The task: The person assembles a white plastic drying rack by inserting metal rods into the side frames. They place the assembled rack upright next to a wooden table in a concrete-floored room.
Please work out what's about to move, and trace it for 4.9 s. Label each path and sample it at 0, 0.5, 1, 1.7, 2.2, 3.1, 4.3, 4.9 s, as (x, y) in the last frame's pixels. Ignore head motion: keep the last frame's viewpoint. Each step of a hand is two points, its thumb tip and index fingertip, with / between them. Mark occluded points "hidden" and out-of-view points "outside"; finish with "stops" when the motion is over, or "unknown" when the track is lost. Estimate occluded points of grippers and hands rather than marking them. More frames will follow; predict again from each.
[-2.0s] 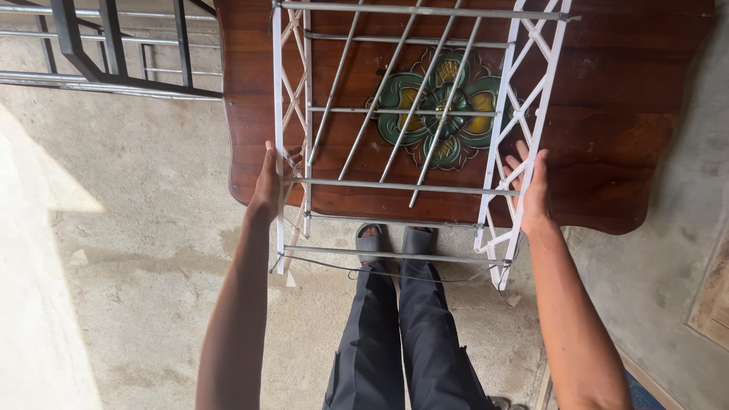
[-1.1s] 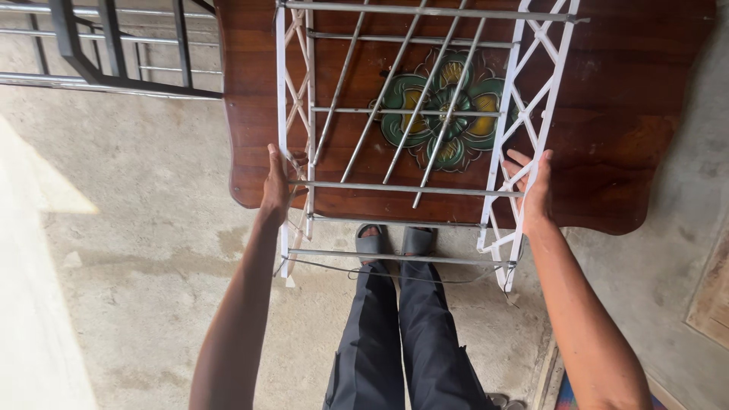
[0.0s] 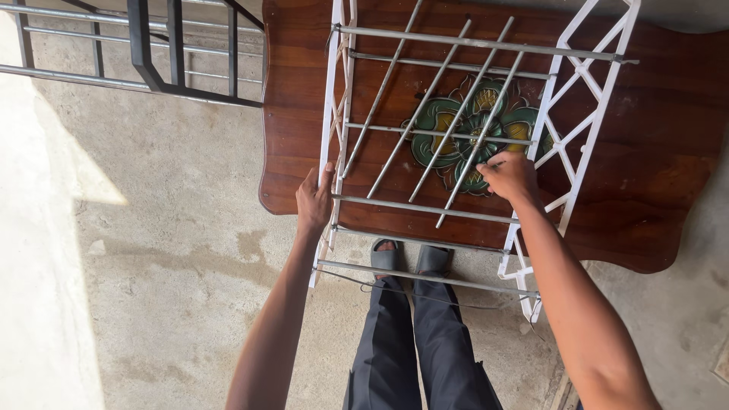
single metal rod: (480, 139) (484, 137) (503, 107) (497, 131) (472, 194) (492, 284) (448, 229) (444, 217)
left hand: (330, 163)/(331, 185) (328, 164)/(333, 183) (312, 163)/(333, 178) (315, 162)/(333, 180) (313, 158)/(331, 178) (325, 161)/(323, 165) (299, 205)/(293, 185) (401, 234)/(371, 204)
right hand: (481, 168)/(487, 169) (470, 156)/(474, 166) (498, 116)/(489, 117) (483, 132)/(481, 137) (470, 181)/(456, 173) (474, 276)/(477, 271) (418, 218)/(417, 207) (415, 205)/(418, 197)

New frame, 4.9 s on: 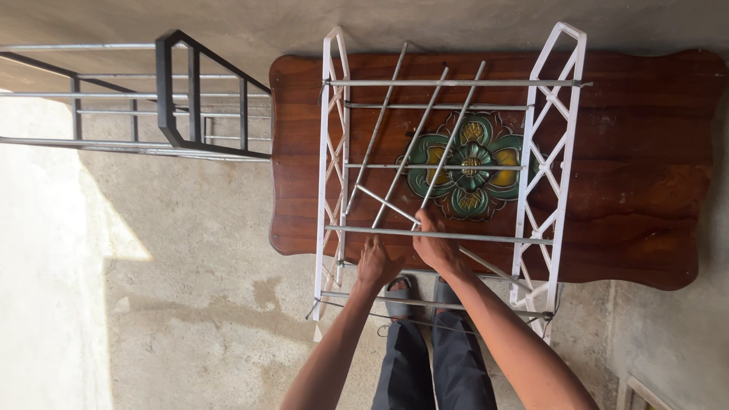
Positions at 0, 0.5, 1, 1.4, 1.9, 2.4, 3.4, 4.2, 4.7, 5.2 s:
white plastic rack with metal crossbars: (440, 182) (440, 182) (440, 182) (440, 182) (440, 182) (440, 182) (435, 168) (436, 176) (436, 173) (424, 175)
single metal rod: (444, 238) (436, 228) (433, 221) (425, 223) (423, 220) (424, 218) (435, 247) (580, 166) (581, 159) (569, 160)
bunch of three metal rods: (410, 145) (410, 145) (434, 128) (428, 123) (433, 144) stops
left hand: (403, 258)/(372, 229) (421, 225)/(381, 192) (394, 200)/(383, 184) (377, 179)/(378, 165) (398, 217)/(381, 181) (404, 242)/(392, 225) (336, 164)/(317, 149) (325, 156)/(324, 162) (328, 166)/(307, 158) (388, 217)/(365, 190)
right hand: (415, 227)/(417, 219) (426, 226)/(425, 214) (428, 225)/(425, 214) (429, 231)/(422, 219) (426, 227)/(419, 216) (430, 225)/(420, 215) (416, 248)/(404, 231) (554, 210)/(587, 202) (555, 188)/(557, 196) (540, 191)/(542, 197)

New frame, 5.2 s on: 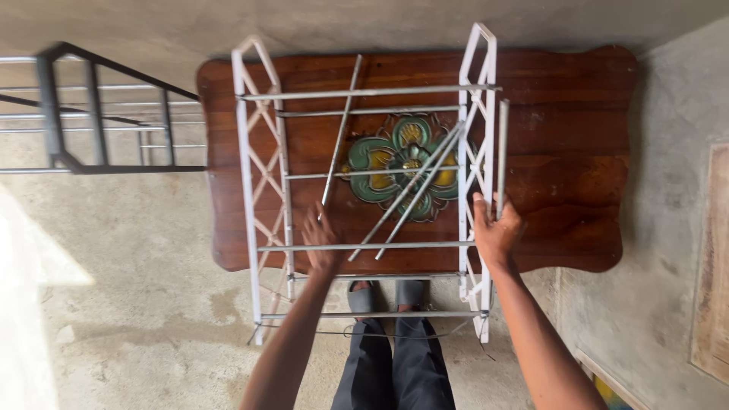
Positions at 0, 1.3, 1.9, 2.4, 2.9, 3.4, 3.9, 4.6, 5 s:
white plastic rack with metal crossbars: (371, 184) (366, 190) (360, 189) (351, 208) (395, 172) (399, 203) (413, 155) (420, 140) (411, 142)
single metal rod: (502, 165) (466, 159) (455, 148) (451, 182) (573, 188) (595, 169) (564, 212) (563, 200) (541, 287)
bunch of three metal rods: (390, 177) (417, 165) (363, 281) (309, 359) outside outside outside outside (252, 377)
left hand: (342, 227)/(316, 202) (386, 226)/(381, 219) (328, 331)/(325, 315) (253, 361)/(250, 346) (164, 346)/(161, 324) (154, 300)/(144, 261) (144, 147)/(186, 159) (176, 296)/(148, 276) (279, 327)/(274, 314)
right hand: (478, 196)/(481, 201) (470, 192)/(478, 191) (466, 179)/(474, 189) (479, 227)/(490, 222) (560, 251)/(567, 244) (571, 205)/(570, 205) (555, 211)/(554, 210) (535, 222)/(570, 213) (526, 300)/(537, 302)

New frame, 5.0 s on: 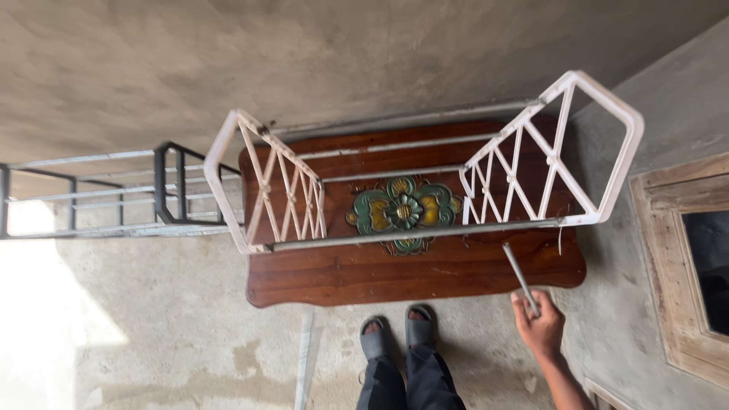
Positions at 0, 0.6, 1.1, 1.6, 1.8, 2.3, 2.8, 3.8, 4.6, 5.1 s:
single metal rod: (524, 285) (499, 311) (465, 309) (442, 290) (445, 291) (436, 261) (432, 273) (414, 260) (420, 235) (422, 231)
bunch of three metal rods: (304, 359) (356, 236) (337, 197) (331, 198) (330, 200) (334, 209) stops
left hand: (314, 346)/(309, 337) (354, 295)/(349, 292) (350, 250)/(337, 244) (342, 252)/(332, 249) (344, 255)/(330, 253) (343, 257)/(323, 251) (309, 247)/(279, 229) (299, 241)/(292, 227) stops
right hand: (514, 296)/(524, 298) (501, 334)/(508, 343) (468, 331)/(472, 341) (447, 308)/(455, 319) (452, 303)/(455, 313) (454, 282)/(452, 278) (437, 283)/(439, 274) (383, 260)/(373, 241) (385, 243)/(377, 233) (382, 242)/(379, 236)

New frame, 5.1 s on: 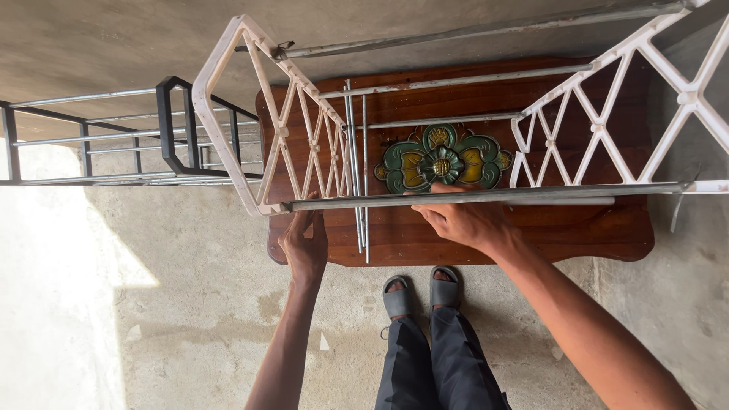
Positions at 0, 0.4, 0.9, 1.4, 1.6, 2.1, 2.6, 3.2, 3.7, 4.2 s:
single metal rod: (467, 202) (466, 202) (466, 204) (462, 201) (461, 199) (451, 206) (455, 196) (460, 194) (443, 198) (445, 202)
left hand: (319, 211)/(313, 193) (318, 212)/(312, 194) (318, 213)/(313, 195) (317, 214)/(313, 196) (316, 213)/(311, 196) (317, 212)/(309, 195) (316, 210)/(309, 194) (316, 212)/(311, 196) (320, 223)/(307, 211) (549, 225)/(554, 188)
right hand: (416, 213)/(414, 205) (416, 209)/(406, 197) (420, 207)/(412, 202) (416, 205)/(408, 201) (415, 207)/(405, 197) (410, 208)/(403, 205) (405, 204)/(408, 206) (413, 206)/(411, 210) (403, 210)/(403, 201) (621, 212)/(654, 195)

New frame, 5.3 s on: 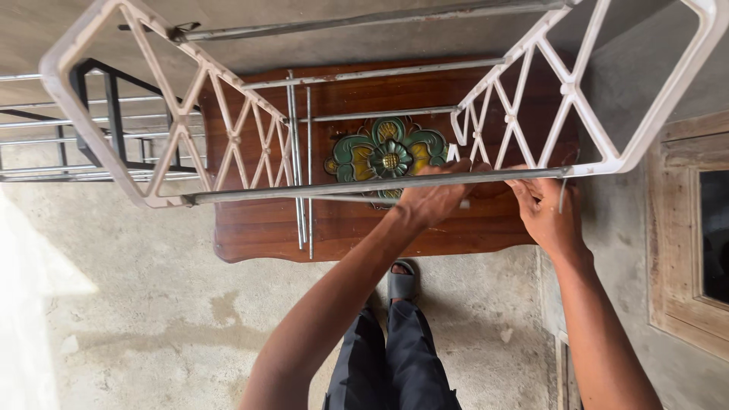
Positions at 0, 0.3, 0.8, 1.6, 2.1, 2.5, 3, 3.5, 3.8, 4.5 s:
white plastic rack with metal crossbars: (382, 125) (382, 124) (374, 128) (375, 133) (374, 134) (374, 133) (373, 135) (370, 133) (368, 133) (382, 130)
left hand: (456, 188)/(484, 163) (455, 194)/(451, 196) (455, 190)/(481, 173) (458, 193)/(481, 174) (458, 199)/(480, 176) (457, 198)/(481, 176) (459, 197)/(480, 175) (457, 198)/(478, 175) (447, 198)/(478, 172) (204, 183)/(217, 177)
right hand: (515, 181)/(514, 169) (514, 181)/(512, 168) (511, 182)/(511, 171) (507, 189)/(510, 174) (503, 189)/(501, 176) (501, 188)/(500, 177) (502, 188)/(500, 178) (496, 188)/(499, 177) (485, 192)/(497, 172) (502, 169)/(508, 165)

